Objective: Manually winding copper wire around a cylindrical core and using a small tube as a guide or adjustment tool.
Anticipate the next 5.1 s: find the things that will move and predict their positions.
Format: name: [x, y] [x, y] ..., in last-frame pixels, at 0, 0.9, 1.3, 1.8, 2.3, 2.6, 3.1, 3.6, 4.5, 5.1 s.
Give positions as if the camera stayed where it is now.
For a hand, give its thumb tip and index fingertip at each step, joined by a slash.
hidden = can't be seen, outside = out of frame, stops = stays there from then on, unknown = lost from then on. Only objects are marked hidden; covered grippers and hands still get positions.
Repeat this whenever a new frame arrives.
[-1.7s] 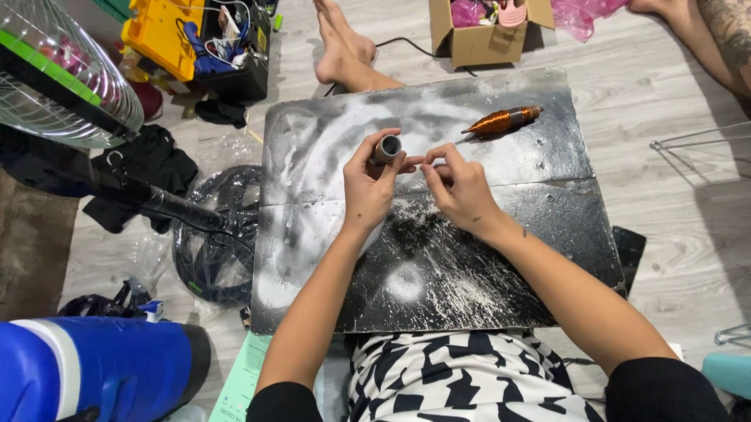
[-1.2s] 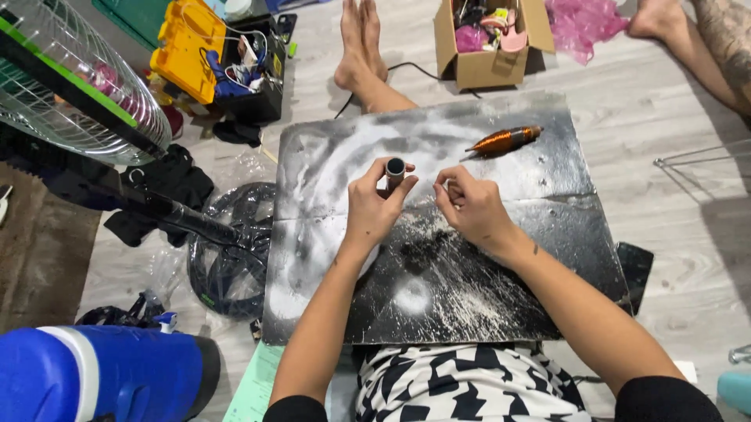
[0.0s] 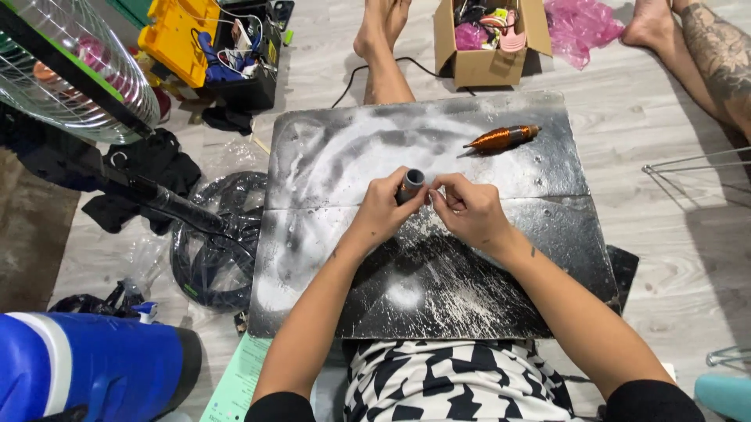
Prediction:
gray tube wound with copper wire: [408, 189] [399, 190] [403, 192] [405, 194] [415, 197] [395, 184] [399, 187] [400, 187] [404, 195] [400, 210]
left hand: [429, 192]/[423, 192] [415, 188]/[410, 185] [418, 193]/[414, 187] [420, 199]/[416, 189] [419, 204]/[416, 195] [418, 186]/[405, 187] [419, 190]/[410, 192] [416, 191]/[412, 190] [417, 194]/[413, 191] [420, 202]/[420, 197]
right hand: [436, 187]/[434, 188] [437, 181]/[433, 179] [432, 187]/[433, 164] [431, 195]/[433, 167] [436, 196]/[437, 179] [440, 197]/[437, 176] [434, 196]/[425, 177] [440, 200]/[425, 174] [436, 194]/[429, 191] [431, 198]/[423, 195]

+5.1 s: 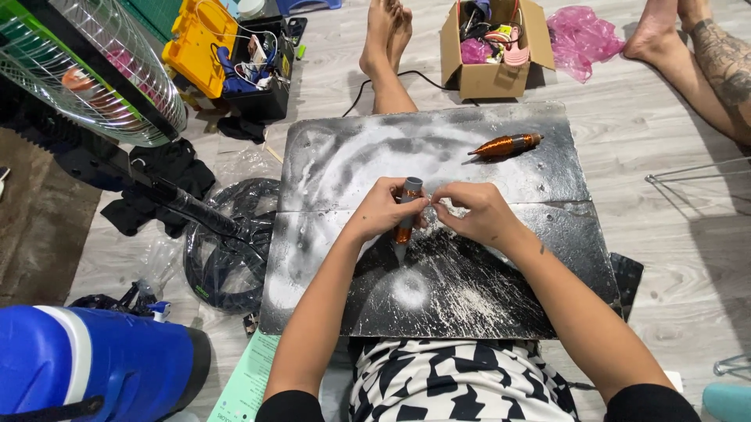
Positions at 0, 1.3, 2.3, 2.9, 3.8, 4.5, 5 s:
left hand: [427, 206]/[427, 201] [443, 205]/[435, 206] [427, 201]/[432, 201] stops
right hand: [437, 202]/[430, 199] [440, 207]/[439, 202] [450, 202]/[449, 197] [447, 197]/[446, 197] [445, 199]/[440, 196] [443, 204]/[438, 203] [441, 212]/[440, 210]

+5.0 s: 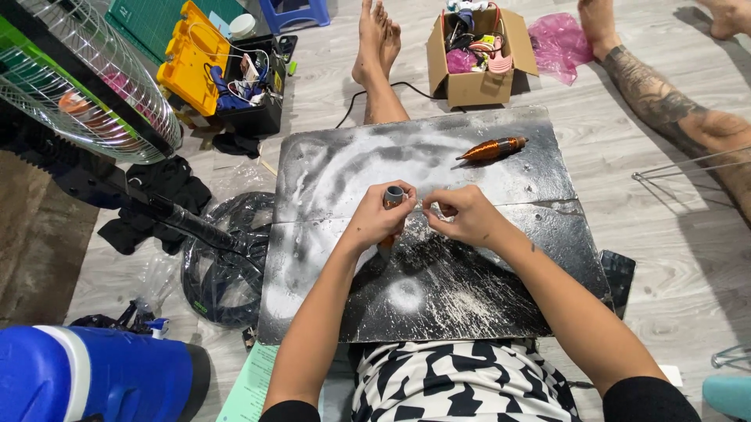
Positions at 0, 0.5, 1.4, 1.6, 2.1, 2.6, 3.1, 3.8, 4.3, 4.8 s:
gray tube wound with copper wire: [391, 213] [387, 213] [390, 215] [391, 219] [395, 217] [396, 200] [395, 201] [402, 210] [394, 206] [407, 218]
left hand: [413, 202]/[415, 206] [407, 199]/[411, 203] [413, 206]/[415, 207] [412, 204]/[414, 206] [406, 207]/[419, 198] [405, 204]/[403, 186] [404, 211]/[399, 195] [415, 221]/[415, 202] [403, 216]/[402, 198] [418, 230]/[419, 213]
right hand: [427, 213]/[426, 212] [433, 202]/[433, 199] [422, 205]/[420, 196] [421, 204]/[419, 203] [428, 203]/[423, 202] [426, 208]/[421, 205] [426, 205]/[423, 203] [434, 203]/[418, 200] [425, 211]/[418, 211] [434, 201]/[421, 199]

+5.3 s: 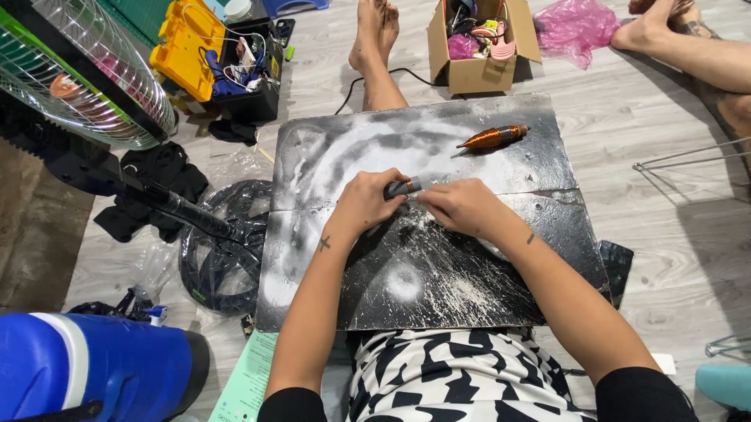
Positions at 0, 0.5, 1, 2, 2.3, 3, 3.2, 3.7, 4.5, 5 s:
gray tube wound with copper wire: [395, 189] [412, 208] [395, 174] [410, 202] [414, 204] [403, 185] [400, 191] [398, 201] [399, 197] [412, 198]
left hand: [401, 200]/[403, 183] [420, 220]/[427, 203] [408, 179]/[406, 157] [423, 211]/[422, 196] [426, 214]/[426, 195] [413, 181]/[417, 172] [402, 171]/[417, 170] [413, 177]/[417, 181] [418, 187]/[414, 192] [432, 201]/[422, 199]
right hand: [426, 202]/[419, 199] [442, 182]/[433, 184] [432, 191]/[425, 197] [434, 185]/[431, 184] [436, 184]/[431, 183] [434, 181]/[434, 178] [432, 180]/[432, 179] [432, 182]/[434, 183] stops

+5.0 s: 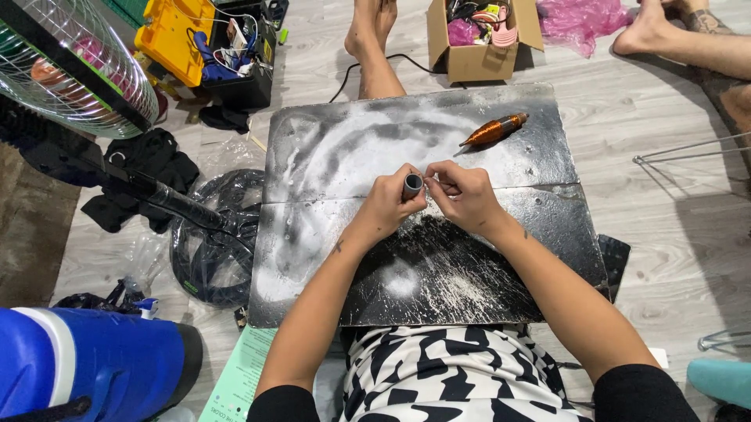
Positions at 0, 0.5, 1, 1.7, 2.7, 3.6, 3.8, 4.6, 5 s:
gray tube wound with copper wire: [410, 190] [392, 192] [394, 193] [398, 190] [386, 190] [397, 187] [399, 190] [393, 187] [387, 184]
left hand: [430, 193]/[419, 191] [411, 180]/[410, 184] [414, 183]/[416, 186] [421, 185]/[423, 185] [408, 180]/[411, 179] [417, 182]/[417, 183] [419, 187]/[421, 188] [413, 186]/[416, 187] [409, 181]/[411, 182]
right hand: [430, 178]/[427, 177] [429, 189]/[419, 184] [429, 185]/[423, 181] [431, 181]/[426, 176] [431, 183]/[428, 179] [427, 186]/[423, 180] [435, 181]/[428, 176] [435, 176]/[428, 171] [424, 192]/[420, 186]

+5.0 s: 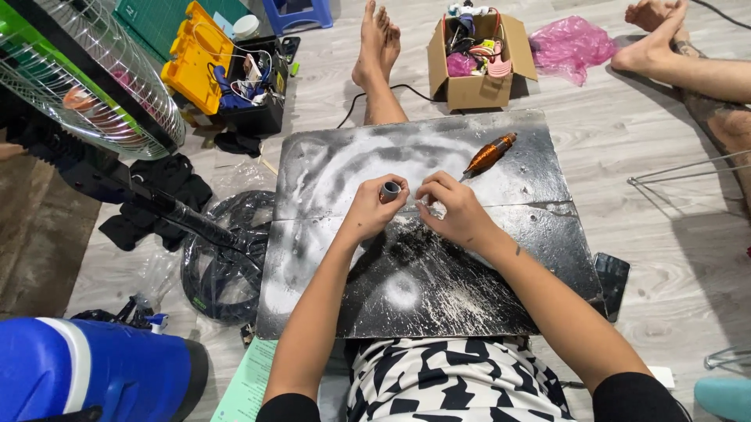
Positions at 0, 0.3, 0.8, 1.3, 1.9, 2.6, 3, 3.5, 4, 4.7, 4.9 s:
gray tube wound with copper wire: [386, 197] [388, 200] [384, 201] [384, 204] [403, 212] [394, 201] [400, 219] [387, 228] [381, 216] [381, 194] [394, 221]
left hand: [407, 194]/[409, 195] [410, 198]/[413, 198] [407, 193]/[407, 195] [394, 198]/[400, 171] [404, 221]/[410, 201] [393, 211]/[394, 193] [399, 228]/[406, 213] [386, 237]/[390, 222] [381, 231]/[383, 207] [382, 204]/[383, 189] [404, 233]/[407, 214]
right hand: [421, 204]/[417, 198] [420, 200]/[417, 191] [424, 204]/[413, 185] [421, 203]/[414, 198] [425, 190]/[422, 189] [419, 214]/[410, 218] [417, 201]/[412, 205] [409, 221]/[403, 224] [405, 241]/[405, 236] [411, 211]/[401, 212] [422, 200]/[412, 199]

